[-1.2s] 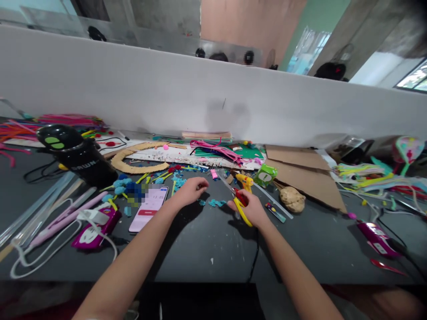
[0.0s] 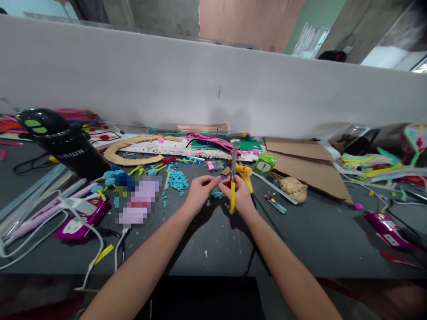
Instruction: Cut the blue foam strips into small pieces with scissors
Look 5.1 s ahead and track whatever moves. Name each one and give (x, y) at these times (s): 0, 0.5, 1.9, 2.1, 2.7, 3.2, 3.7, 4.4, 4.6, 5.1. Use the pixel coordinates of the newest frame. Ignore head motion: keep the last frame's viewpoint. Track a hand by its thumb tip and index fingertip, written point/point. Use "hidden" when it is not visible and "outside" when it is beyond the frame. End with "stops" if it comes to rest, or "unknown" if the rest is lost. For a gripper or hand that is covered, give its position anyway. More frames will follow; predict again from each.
scissors with red and yellow handles: (233, 182) (235, 181) (233, 183) (230, 188) (227, 192) stops
small blue foam piece: (220, 180) (215, 175) (213, 180) (198, 171) stops
left hand: (222, 178)/(221, 182) (215, 174)/(213, 183) (215, 179)/(209, 187) (199, 171)/(196, 178) stops
right hand: (217, 185)/(226, 183) (223, 184)/(229, 182) (221, 188)/(230, 188) (225, 193)/(236, 194) (221, 198)/(234, 201) (221, 197)/(233, 200) (222, 199)/(234, 201) stops

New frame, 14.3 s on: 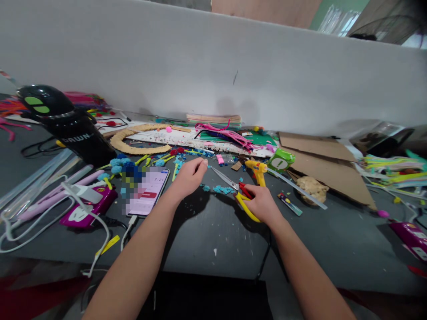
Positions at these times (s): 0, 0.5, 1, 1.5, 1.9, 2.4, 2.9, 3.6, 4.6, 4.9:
left hand: (208, 162)/(200, 174) (208, 161)/(200, 173) (208, 161)/(201, 173) (208, 161)/(201, 173) (208, 161)/(201, 173) (208, 161)/(201, 173) (208, 162)/(199, 173) (210, 165)/(201, 176) (203, 167)/(197, 175) (196, 169)/(188, 178)
right hand: (239, 198)/(248, 200) (239, 198)/(248, 200) (238, 197)/(249, 199) (241, 198)/(248, 200) (240, 198)/(249, 200) (242, 198)/(248, 200) (247, 199)/(252, 198) (249, 198)/(252, 198) stops

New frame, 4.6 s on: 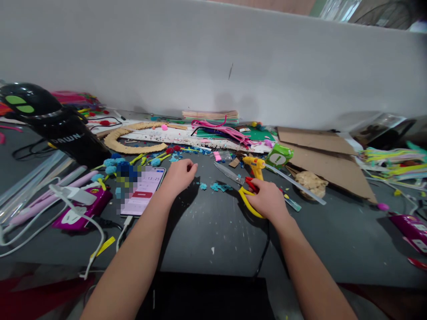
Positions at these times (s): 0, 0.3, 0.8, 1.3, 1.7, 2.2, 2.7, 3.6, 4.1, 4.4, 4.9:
small blue foam piece: hidden hidden hidden hidden hidden (221, 173) (209, 159) (211, 160) (214, 158) (209, 158) (206, 163)
left hand: (199, 165)/(193, 173) (192, 167)/(184, 176) (191, 159)/(187, 167) (226, 189)/(225, 188) (224, 189)/(223, 189) (222, 174)/(218, 173) (211, 160)/(200, 157) (212, 159)/(211, 163) (215, 159)/(213, 165) (210, 158)/(208, 164) (204, 164)/(206, 166)
right hand: (248, 193)/(252, 195) (248, 193)/(252, 194) (247, 192)/(250, 193) (245, 188)/(248, 188) (243, 189)/(247, 189) (240, 188)/(246, 190) (234, 192)/(245, 195) (235, 193)/(243, 198) (234, 193)/(240, 200) (233, 192)/(245, 198) (235, 192)/(248, 197)

